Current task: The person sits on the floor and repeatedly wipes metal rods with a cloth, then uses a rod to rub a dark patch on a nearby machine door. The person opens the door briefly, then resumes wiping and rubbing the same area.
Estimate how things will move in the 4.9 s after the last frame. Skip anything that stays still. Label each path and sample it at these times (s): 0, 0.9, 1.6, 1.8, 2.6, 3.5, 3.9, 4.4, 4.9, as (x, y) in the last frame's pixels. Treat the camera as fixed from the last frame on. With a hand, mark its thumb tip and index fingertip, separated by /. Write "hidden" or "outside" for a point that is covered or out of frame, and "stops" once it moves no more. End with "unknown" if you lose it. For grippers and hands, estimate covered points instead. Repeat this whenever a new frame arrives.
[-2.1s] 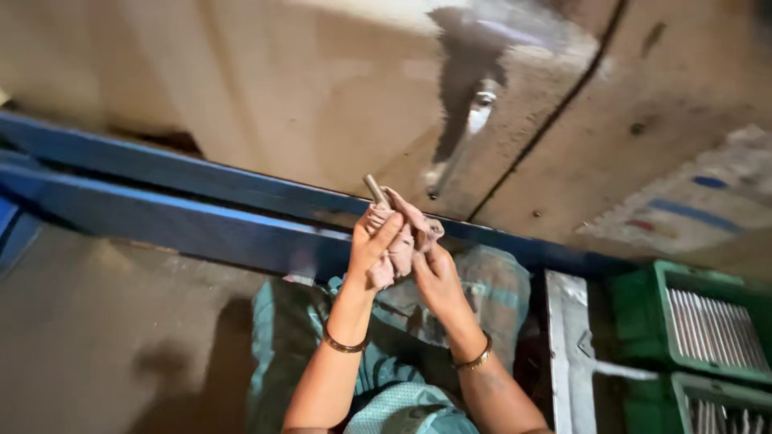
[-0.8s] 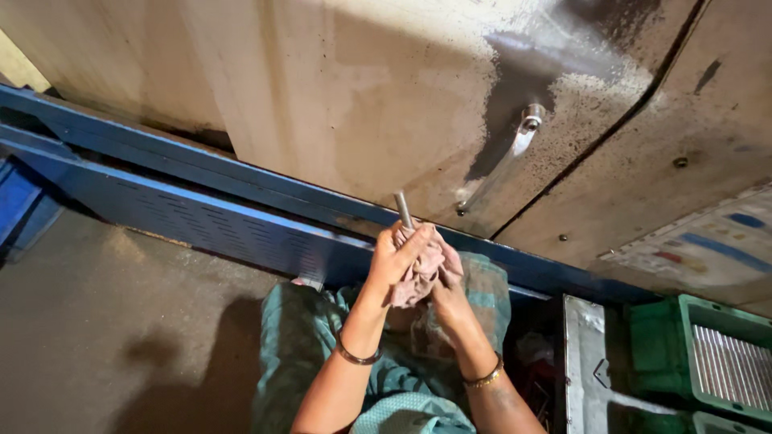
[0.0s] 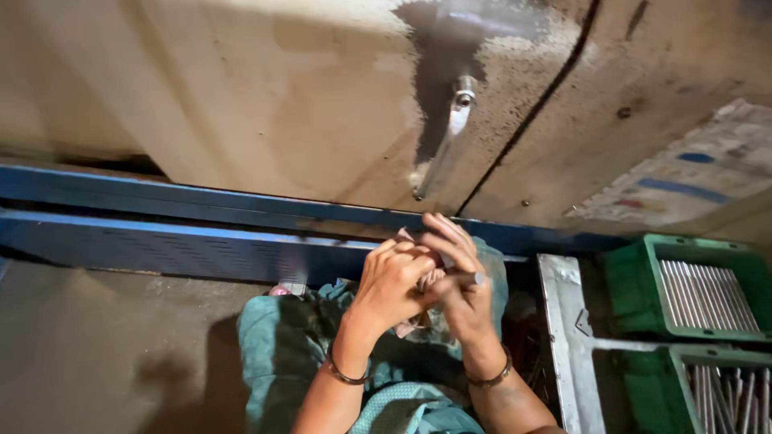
pinkish wiping cloth: (422, 280) (525, 350) (630, 371) stops
steel rod: (458, 278) (575, 305) (540, 232) (528, 222) (459, 196) (486, 115) (474, 132) (491, 155) (497, 174)
left hand: (447, 288)/(428, 275) (555, 302)/(552, 305) (496, 267)/(500, 244) (472, 256)/(473, 221) (430, 253)/(438, 250) (409, 169)/(396, 167) (430, 186)/(417, 172) (418, 186)/(418, 184) (404, 176)/(396, 184)
right hand: (435, 275)/(426, 237) (662, 294)/(640, 269) (569, 238)/(612, 209) (548, 224)/(594, 191) (480, 177)/(487, 115) (514, 111)/(475, 105) (508, 109)/(467, 128) (505, 147)/(465, 160) (465, 189)/(454, 183)

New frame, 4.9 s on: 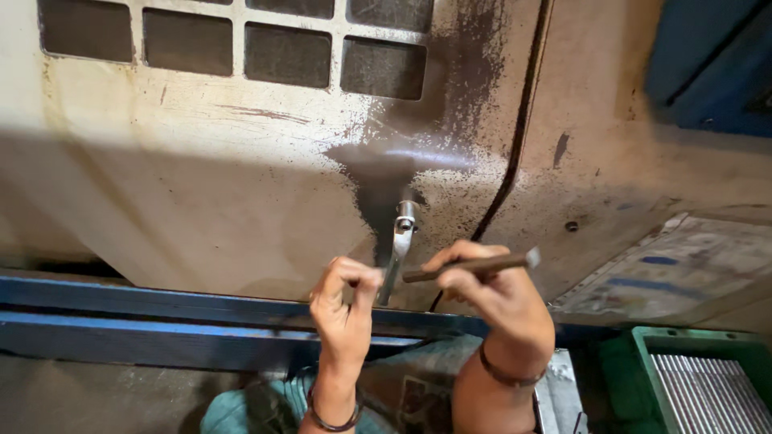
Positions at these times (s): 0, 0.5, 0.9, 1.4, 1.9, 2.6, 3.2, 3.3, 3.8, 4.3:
steel rod: (472, 266) (433, 299) (395, 264) (434, 259) (545, 239) (556, 230) (506, 187) (505, 181) (500, 149) (496, 136)
left hand: (379, 269)/(372, 275) (421, 302)/(432, 298) (309, 299)/(325, 294) (352, 319)/(359, 313) (377, 305)/(363, 309) (398, 247)/(410, 218) (408, 220)/(417, 187) (408, 217)/(420, 179) (403, 199)/(416, 157) (399, 186)/(419, 151)
right hand: (439, 282)/(430, 273) (433, 302)/(425, 281) (473, 253)/(501, 192) (428, 280)/(380, 271) (527, 222)/(508, 197) (538, 214)/(555, 184) (495, 157)/(511, 140) (495, 152)/(508, 136) (492, 131)/(500, 110) (476, 125)/(492, 96)

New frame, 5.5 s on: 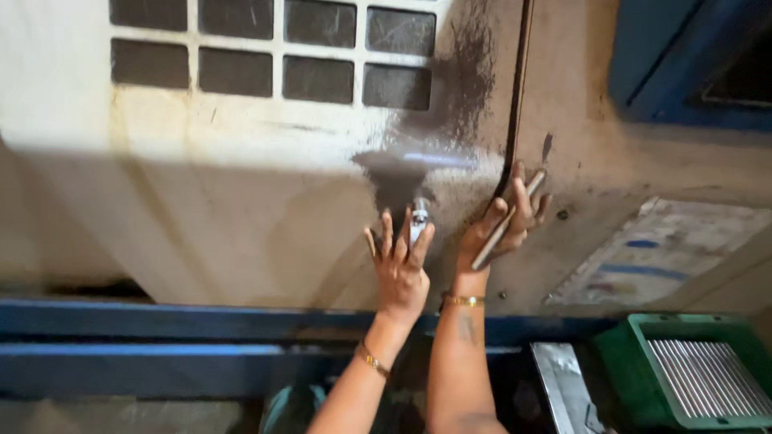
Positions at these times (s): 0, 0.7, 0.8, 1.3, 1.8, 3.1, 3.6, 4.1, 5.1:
steel rod: (508, 219) (517, 233) (518, 232) (543, 230) (506, 229) (464, 280) (447, 288) (470, 273) (492, 254)
left hand: (411, 254)/(429, 225) (414, 265)/(434, 241) (413, 265)/(435, 241) (412, 262)/(429, 238) (432, 258)/(432, 229) (433, 276)/(442, 273) (444, 273)/(416, 286) (440, 268)/(417, 281) (448, 286)/(434, 283)
right hand: (502, 203)/(513, 182) (514, 217)/(529, 188) (517, 215)/(530, 188) (548, 220)/(550, 176) (523, 210)/(485, 227) (452, 296)/(464, 286) (446, 303)/(451, 288) (464, 289)/(465, 280) (495, 240)/(486, 245)

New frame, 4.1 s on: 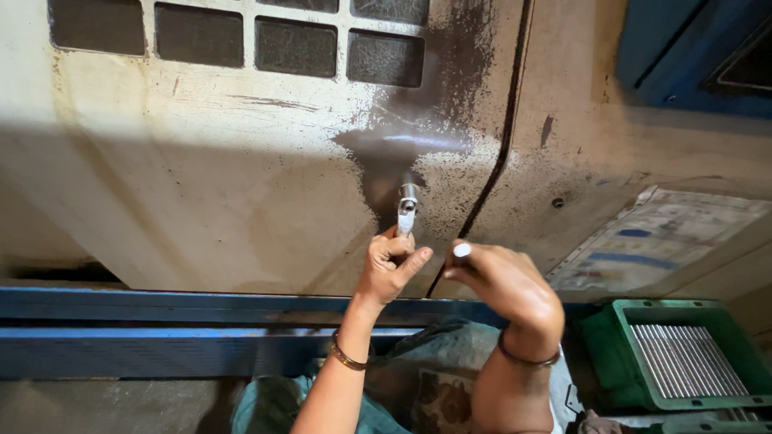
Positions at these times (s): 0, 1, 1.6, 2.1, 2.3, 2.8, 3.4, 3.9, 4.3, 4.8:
steel rod: (460, 257) (483, 238) (552, 218) (532, 189) (544, 139) (498, 92) (479, 81) (480, 75) stops
left hand: (430, 251)/(406, 264) (437, 270)/(423, 266) (429, 252)/(432, 239) (416, 234)/(390, 200) (416, 228)/(394, 195) (406, 201)/(390, 162) (406, 169)/(428, 127) (410, 169)/(431, 125) stops
right hand: (453, 273)/(455, 263) (486, 224)/(477, 228) (550, 215)/(547, 200) (511, 184)/(536, 154) (525, 129)/(541, 107) (481, 83)/(489, 62) (464, 79)/(467, 61) (465, 77)/(467, 59) stops

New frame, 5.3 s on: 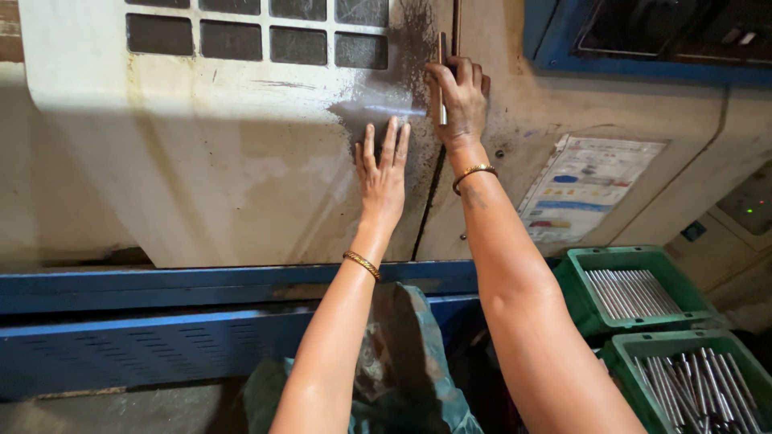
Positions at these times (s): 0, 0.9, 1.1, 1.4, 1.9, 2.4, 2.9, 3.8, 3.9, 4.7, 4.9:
steel rod: (442, 78) (443, 79) (447, 79) (464, 85) (539, 94) (521, 91) (404, 148) (410, 117) (406, 118) (390, 113) (391, 113)
steel rod: hidden hidden hidden hidden hidden (405, 102) (405, 102) (421, 124) (418, 124) (420, 114) (417, 115)
sliding machine door with handle: (263, 128) (263, 128) (264, 126) (251, 130) (237, 145) (218, 155) (228, 164) stops
left hand: (390, 166)/(406, 126) (390, 167)/(405, 139) (387, 169)/(404, 143) (364, 174)/(383, 145) (313, 180)/(331, 149) (284, 189)/(291, 154) (287, 202)/(297, 170) (291, 205)/(302, 177) (289, 207)/(302, 178) stops
right hand: (429, 80)/(430, 67) (429, 80)/(429, 66) (433, 79)/(433, 67) (447, 83)/(449, 72) (502, 93)/(506, 81) (470, 96)/(462, 88) (393, 122)/(385, 119) (434, 111)/(404, 118) (426, 108)/(398, 118) (353, 138)/(390, 112) (354, 142)/(391, 114)

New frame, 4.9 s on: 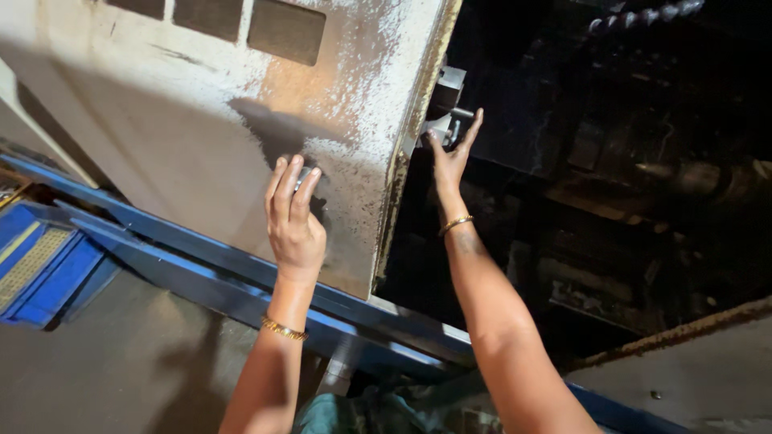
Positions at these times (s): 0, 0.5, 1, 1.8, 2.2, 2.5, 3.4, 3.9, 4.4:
steel rod: (462, 112) (464, 114) (462, 112) (468, 94) (468, 94) (468, 94) hidden hidden hidden
steel rod: (454, 131) (453, 139) (453, 137) (498, 203) outside outside (735, 404) (676, 406) (628, 407)
sliding machine door with handle: (215, 133) (215, 133) (215, 133) (227, 106) (272, 101) (298, 102) (376, 132) (442, 164) (452, 181)
left hand: (302, 196)/(315, 171) (299, 199)/(314, 174) (297, 196)/(313, 169) (310, 171)/(302, 135) (316, 162)/(311, 138) (325, 160)/(320, 146) (475, 218)/(476, 189) (546, 269)/(554, 258) (542, 364)/(558, 349)
right hand: (429, 131)/(483, 110) (431, 135)/(483, 113) (428, 128)/(483, 105) (452, 180)/(481, 143) outside unknown

